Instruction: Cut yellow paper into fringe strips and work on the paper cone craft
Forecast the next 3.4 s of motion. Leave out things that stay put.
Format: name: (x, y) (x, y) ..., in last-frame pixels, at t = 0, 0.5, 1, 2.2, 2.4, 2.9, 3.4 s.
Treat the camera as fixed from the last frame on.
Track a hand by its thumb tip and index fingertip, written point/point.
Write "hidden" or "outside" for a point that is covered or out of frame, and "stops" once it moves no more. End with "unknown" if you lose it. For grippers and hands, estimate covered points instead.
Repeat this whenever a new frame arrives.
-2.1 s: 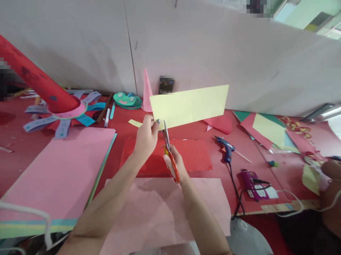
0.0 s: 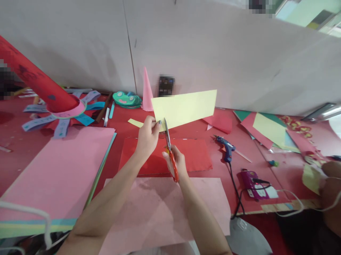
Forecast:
long yellow paper sheet: (185, 108) (164, 113) (168, 117) (167, 119) (170, 118) (179, 121) (175, 120)
left hand: (160, 122)/(156, 127) (162, 122)/(158, 125) (167, 128)/(164, 129) (163, 125)/(162, 133) (163, 126)/(160, 133) (163, 126)/(159, 134) (165, 127)/(161, 135)

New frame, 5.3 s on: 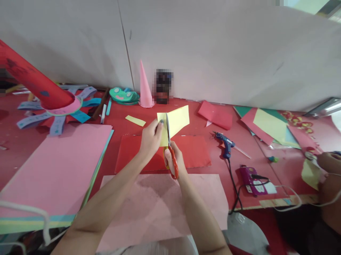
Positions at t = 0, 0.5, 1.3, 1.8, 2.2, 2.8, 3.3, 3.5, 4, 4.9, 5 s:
scissors with red and yellow handles: (169, 147) (172, 147) (170, 146) (166, 145) (167, 147) (183, 143) (181, 143) (185, 143) (176, 145) stops
long yellow paper sheet: (176, 121) (179, 121) (177, 124) (177, 124) (177, 124) (177, 124) (175, 124) (178, 121) (175, 132) stops
yellow paper strip: hidden (165, 131) (140, 123) (132, 126) (128, 124) (130, 122) stops
left hand: (161, 122)/(156, 132) (164, 124)/(159, 134) (141, 118)/(138, 125) (130, 121)/(125, 121) (152, 135)/(144, 126) (175, 147)/(179, 141) (168, 139)/(172, 138) (162, 131)/(165, 127) (156, 135)/(160, 136) (159, 137)/(159, 138) (157, 136)/(156, 136)
right hand: (162, 149)/(163, 147) (165, 147)/(164, 149) (165, 144)/(163, 148) (162, 145)/(161, 149) (163, 144)/(161, 149) (184, 142)/(174, 147) (177, 142)/(172, 143) (180, 139)/(176, 139) (176, 139)/(171, 134) stops

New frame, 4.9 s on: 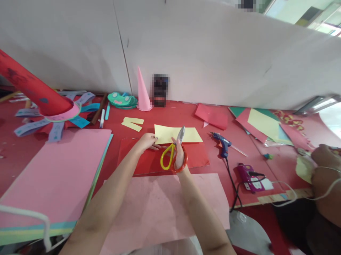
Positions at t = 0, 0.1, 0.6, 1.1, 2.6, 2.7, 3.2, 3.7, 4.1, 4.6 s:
scissors with red and yellow handles: (176, 147) (175, 147) (181, 144) (192, 139) (163, 152) (162, 153) (167, 150) (168, 149) (170, 147) (167, 148)
long yellow paper sheet: (176, 135) (175, 133) (174, 135) (175, 139) (174, 81) (174, 78) (188, 100) (187, 113) (186, 105) (184, 99)
left hand: (159, 140)/(159, 140) (157, 138)/(156, 139) (160, 143)/(157, 139) (160, 146)/(156, 142) (144, 114)/(141, 114) (144, 114)/(142, 114) (161, 123)/(159, 123) (160, 122)/(159, 126) (160, 127)/(159, 131) (159, 124)/(159, 129)
right hand: (178, 139)/(171, 137) (175, 140)/(170, 137) (177, 143)/(176, 133) (183, 140)/(188, 133) (156, 158)/(157, 148) (155, 159)/(156, 149) (159, 154)/(159, 146) (161, 151)/(162, 145) (163, 149)/(164, 144) (160, 151)/(162, 145)

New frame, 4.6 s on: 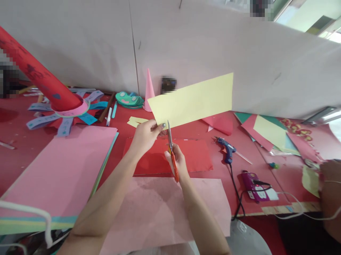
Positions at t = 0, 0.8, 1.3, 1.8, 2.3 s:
long yellow paper sheet: (193, 101) (194, 107) (166, 110) (165, 115) (168, 117)

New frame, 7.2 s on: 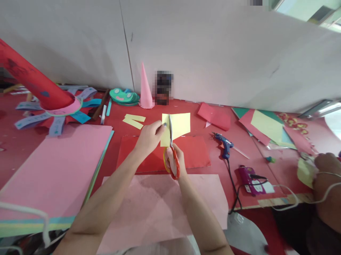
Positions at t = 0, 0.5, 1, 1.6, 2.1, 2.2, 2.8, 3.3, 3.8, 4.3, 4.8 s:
scissors with red and yellow handles: (172, 146) (173, 145) (175, 145) (170, 146) (168, 146) (169, 146) (169, 146) (168, 146) (167, 147) (169, 146) (182, 142)
yellow paper strip: (133, 123) (133, 123) (133, 123) (133, 123) (131, 121) (131, 120) (129, 119) (130, 117) stops
wider yellow paper strip: hidden (168, 133) (168, 133) (147, 126) (132, 126) (134, 126) (127, 122) (126, 120) (126, 118) (125, 117) (128, 119)
left hand: (164, 125)/(156, 132) (168, 129)/(160, 135) (167, 129)/(160, 135) (147, 124)/(146, 127) (129, 124)/(121, 122) (128, 121)/(118, 119) (147, 132)/(138, 124) (145, 128)/(138, 121) (146, 128)/(139, 120) (148, 128)/(144, 118) (168, 142)/(174, 137)
right hand: (166, 146)/(165, 150) (171, 145)/(169, 154) (170, 145)/(170, 153) (169, 143)/(163, 147) (167, 144)/(162, 148) (167, 144)/(163, 148) (167, 143)/(162, 148) (166, 144)/(162, 149) (165, 145)/(161, 149) (168, 144)/(163, 148) (182, 139)/(176, 148)

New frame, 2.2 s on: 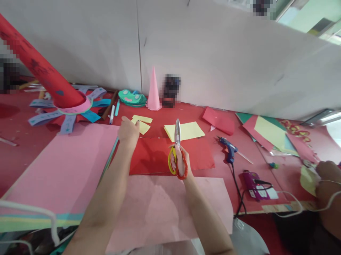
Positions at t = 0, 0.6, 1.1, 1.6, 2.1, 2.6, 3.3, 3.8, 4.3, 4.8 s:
scissors with red and yellow handles: (177, 147) (177, 148) (177, 148) (176, 148) (178, 147) (189, 144) (185, 143) (181, 143) (185, 143) (189, 142)
wider yellow paper strip: (142, 127) (136, 122) (134, 120) (135, 118) (134, 118) (137, 119) stops
left hand: (136, 122)/(126, 119) (154, 133)/(145, 125) (152, 129)/(145, 121) (153, 129)/(146, 121) (155, 129)/(151, 119) (174, 143)/(180, 139) (167, 136)/(172, 135) (167, 133)/(170, 133) stops
right hand: (176, 146)/(171, 149) (176, 145)/(170, 149) (175, 145)/(170, 150) (174, 146)/(169, 150) (177, 145)/(171, 149) (189, 141)/(184, 150) (181, 138)/(179, 141) (180, 137)/(173, 137) (185, 138)/(180, 137) (191, 136)/(185, 135)

